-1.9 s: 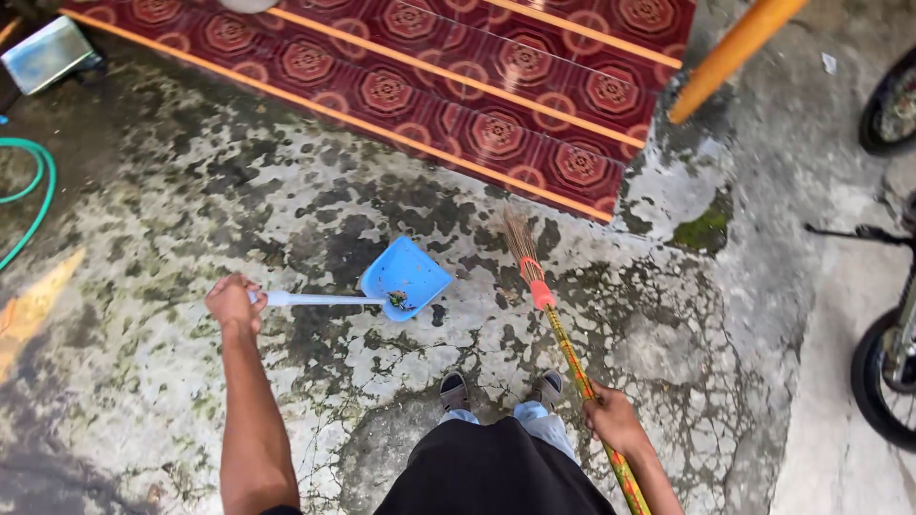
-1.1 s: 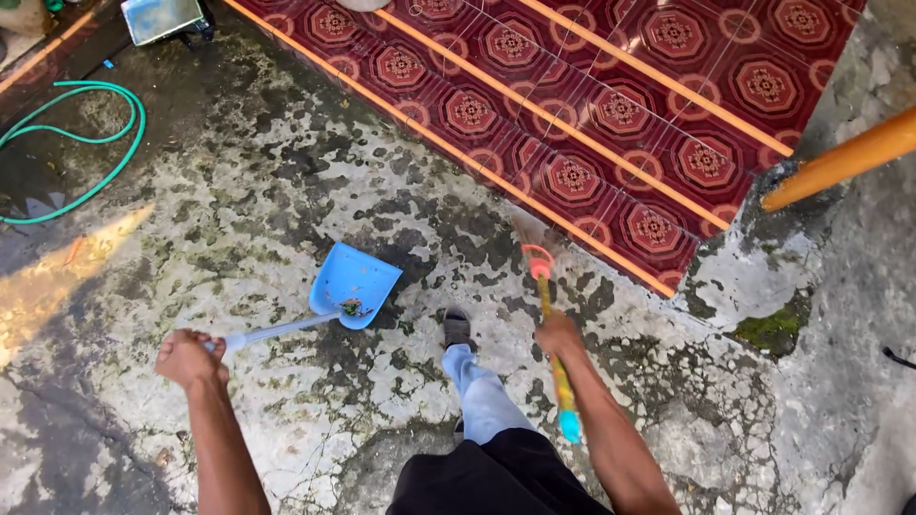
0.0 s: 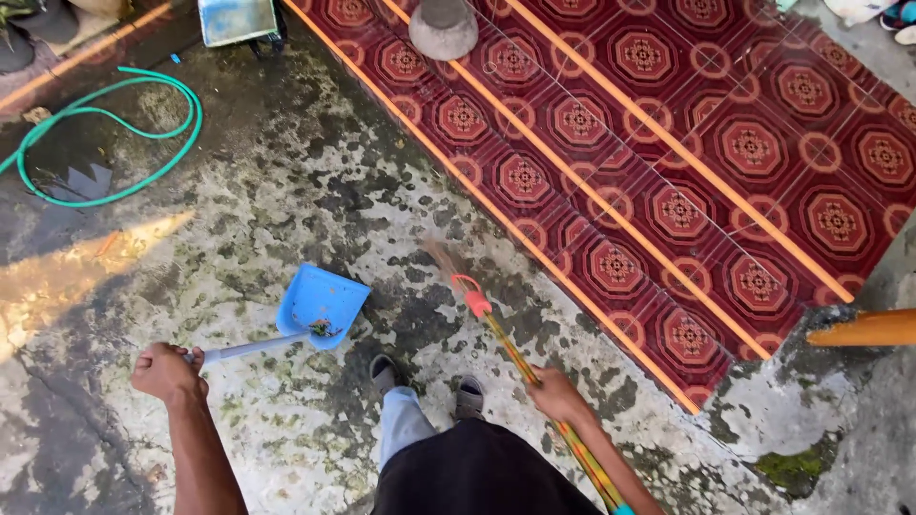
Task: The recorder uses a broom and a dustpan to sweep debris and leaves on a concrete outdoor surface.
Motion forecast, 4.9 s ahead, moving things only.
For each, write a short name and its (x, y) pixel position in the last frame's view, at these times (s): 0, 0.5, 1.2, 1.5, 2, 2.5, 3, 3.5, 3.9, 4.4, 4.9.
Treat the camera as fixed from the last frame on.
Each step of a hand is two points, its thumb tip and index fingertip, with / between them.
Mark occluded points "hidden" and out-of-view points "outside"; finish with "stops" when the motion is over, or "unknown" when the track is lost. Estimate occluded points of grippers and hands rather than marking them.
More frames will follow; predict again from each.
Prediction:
blue long-handled dustpan: (321, 308) (283, 308) (252, 317) (247, 331) (249, 328) (245, 326) (256, 313) (255, 304) (252, 311) (245, 323) (226, 335)
stick broom with yellow handle: (498, 333) (431, 347) (417, 294) (362, 349) (412, 294) (365, 295) (364, 169) (384, 185) (406, 219) (380, 274) (365, 318)
left hand: (162, 344)/(162, 352) (170, 305)/(173, 306) (109, 320)/(120, 320) (115, 335)/(126, 335) (110, 347)/(121, 343) (111, 335)/(120, 333) (119, 359)/(130, 358) (110, 353)/(118, 350) (126, 356)/(132, 353) (133, 351)/(140, 348) (136, 368)/(142, 364)
right hand: (529, 386)/(518, 367) (457, 390)/(455, 394) (430, 331)/(434, 320) (400, 381)/(402, 382) (432, 332)/(436, 327) (412, 333)/(405, 316) (369, 192)/(373, 186) (407, 198)/(413, 204) (415, 238)/(423, 240) (429, 297)/(420, 284) (401, 321)/(392, 319)

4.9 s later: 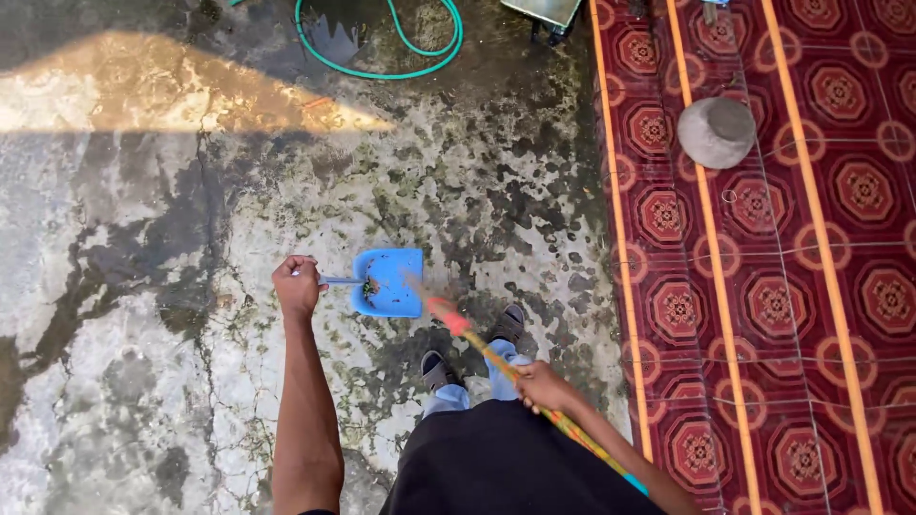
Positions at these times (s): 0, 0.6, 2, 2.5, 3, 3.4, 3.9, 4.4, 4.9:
blue long-handled dustpan: (385, 283) (421, 250) (487, 190) (456, 197) (422, 209) (350, 183) (217, 154) (136, 133) (54, 44)
stick broom with yellow handle: (490, 353) (585, 249) (635, 281) (523, 290) (549, 248) (494, 200) (401, 129) (248, 93) (211, 17)
left hand: (310, 259)/(316, 259) (309, 217)/(313, 220) (422, 142)/(428, 148) (426, 145)/(430, 150) (278, 226)/(278, 226) (192, 275)/(192, 275) (62, 283)/(64, 286) outside outside
right hand: (520, 385)/(509, 372) (597, 304)/(598, 279) (656, 322)/(652, 309) (544, 328)/(536, 315) (574, 304)/(571, 284) (515, 235)/(511, 230) (413, 151)/(416, 158) (245, 108)/(247, 113) (214, 39)/(215, 43)

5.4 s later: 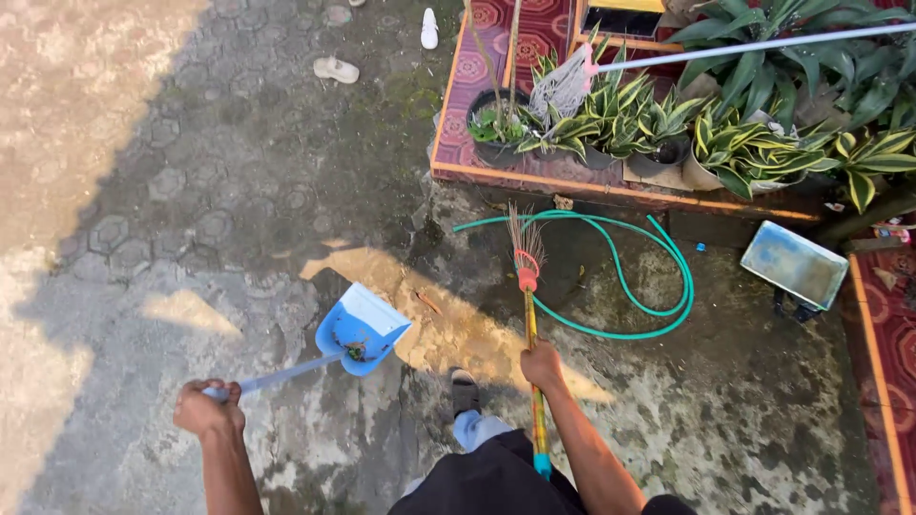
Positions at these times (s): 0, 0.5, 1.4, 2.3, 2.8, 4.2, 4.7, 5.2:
blue long-handled dustpan: (359, 330) (327, 271) (290, 169) (322, 148) (291, 159) (277, 136) stops
stick broom with yellow handle: (531, 319) (490, 259) (424, 230) (469, 244) (423, 273) (344, 273) (306, 212) (348, 220)
left hand: (200, 383)/(199, 383) (172, 311)/(171, 312) (179, 171)/(175, 169) (200, 121)/(199, 120) (221, 112)/(222, 109) (196, 80)/(196, 78) (205, 83)/(210, 84) (225, 85)/(230, 88)
right hand: (526, 344)/(531, 336) (492, 282)/(497, 281) (420, 264)/(429, 256) (455, 269)/(474, 269) (394, 296)/(420, 293) (303, 308)/(335, 305) (283, 242)/(306, 238) (323, 243)/(343, 246)

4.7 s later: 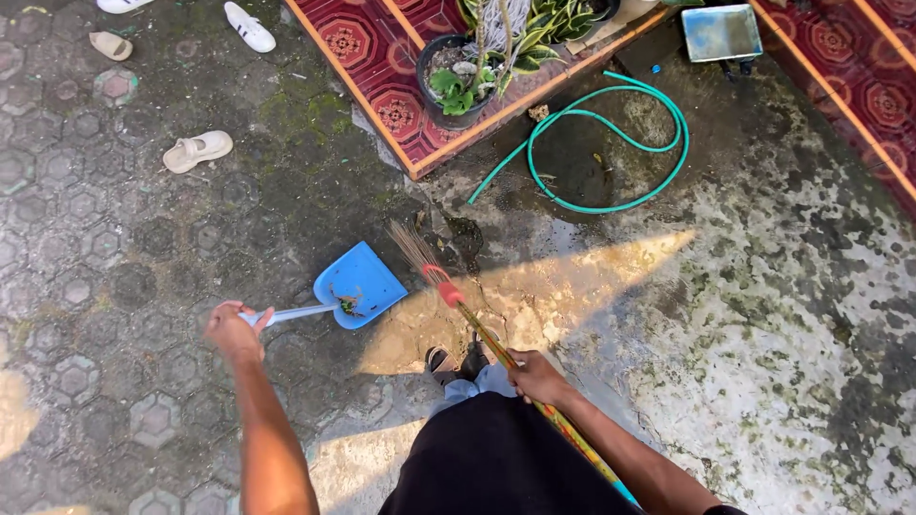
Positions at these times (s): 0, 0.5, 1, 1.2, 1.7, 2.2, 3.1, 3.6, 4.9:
blue long-handled dustpan: (356, 288) (354, 285) (354, 266) (347, 258) (328, 268) (308, 282) (235, 260) (190, 239) (31, 184)
stick broom with yellow handle: (482, 332) (509, 303) (513, 279) (502, 263) (446, 314) (407, 339) (463, 260) (329, 210) (185, 204)
left hand: (230, 309)/(237, 304) (256, 290)/(266, 287) (227, 232)/(237, 233) (232, 230)/(241, 230) (220, 249)/(228, 248) (232, 240)/(235, 242) (29, 332)/(36, 335) outside outside
right hand: (512, 377)/(505, 352) (523, 342)/(526, 327) (556, 327)/(545, 302) (522, 302)/(520, 287) (493, 355)/(481, 330) (433, 377)/(438, 376) (457, 279)/(469, 287) (345, 239)/(349, 236) (194, 225)/(208, 221)

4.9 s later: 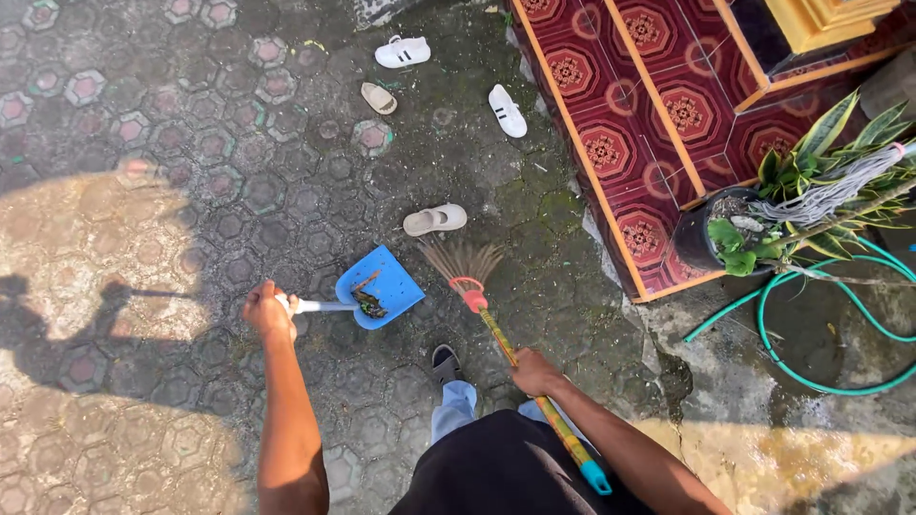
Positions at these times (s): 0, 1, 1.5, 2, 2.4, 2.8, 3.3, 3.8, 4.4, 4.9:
blue long-handled dustpan: (376, 289) (360, 281) (377, 226) (352, 113) (332, 122) (327, 102) (318, 77) (307, 76) stops
stick broom with yellow handle: (499, 338) (469, 338) (597, 298) (508, 212) (540, 183) (489, 169) (431, 176) (407, 135) (380, 136) (398, 153)
left hand: (267, 282)/(267, 287) (272, 256)/(273, 259) (159, 293)/(167, 309) (159, 173)/(171, 186) (166, 107)/(174, 114) (185, 66)/(186, 63) (230, 20)/(234, 23) stops
right hand: (513, 368)/(517, 360) (513, 382)/(497, 360) (596, 335)/(593, 345) (508, 227)/(509, 234) (533, 213)/(539, 218) (497, 204)/(495, 201) (427, 199)/(428, 209) (411, 174)/(416, 163) (394, 164)/(393, 160) (392, 175)/(396, 182)

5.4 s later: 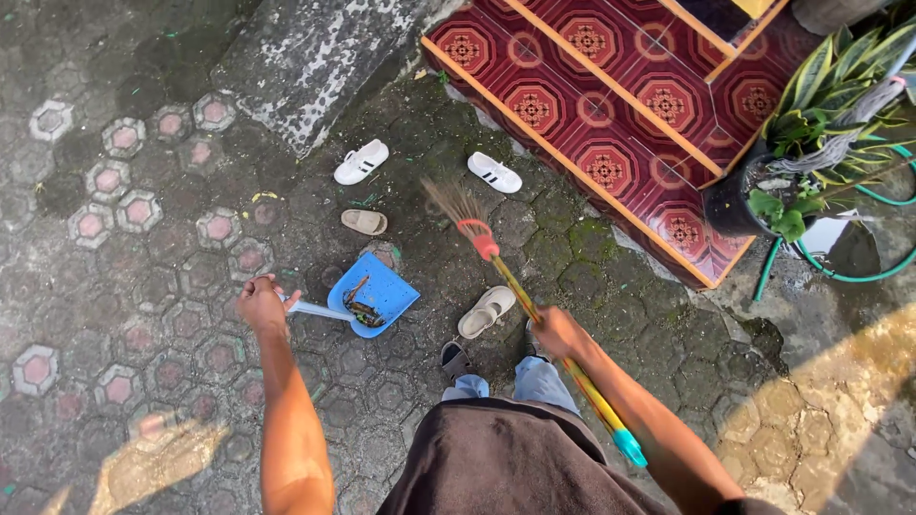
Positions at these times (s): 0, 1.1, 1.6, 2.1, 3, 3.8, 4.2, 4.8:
blue long-handled dustpan: (369, 296) (379, 292) (360, 297) (304, 246) (203, 171) (210, 179) (157, 193) (149, 179)
stick broom with yellow handle: (517, 290) (576, 321) (471, 332) (477, 224) (417, 146) (406, 118) (415, 104) (369, 133)
left hand: (265, 275)/(272, 275) (262, 274)/(270, 276) (251, 315)/(250, 313) (157, 409)/(153, 412) (102, 263)/(101, 264) (83, 310)/(88, 314) (51, 251)/(46, 253) (32, 229)/(29, 228)
right hand: (533, 322)/(534, 319) (577, 352)/(579, 360) (515, 372)/(499, 362) (503, 262)/(500, 266) (450, 157)/(447, 159) (428, 136)/(430, 132) (418, 131)/(429, 128) (391, 157)/(396, 161)

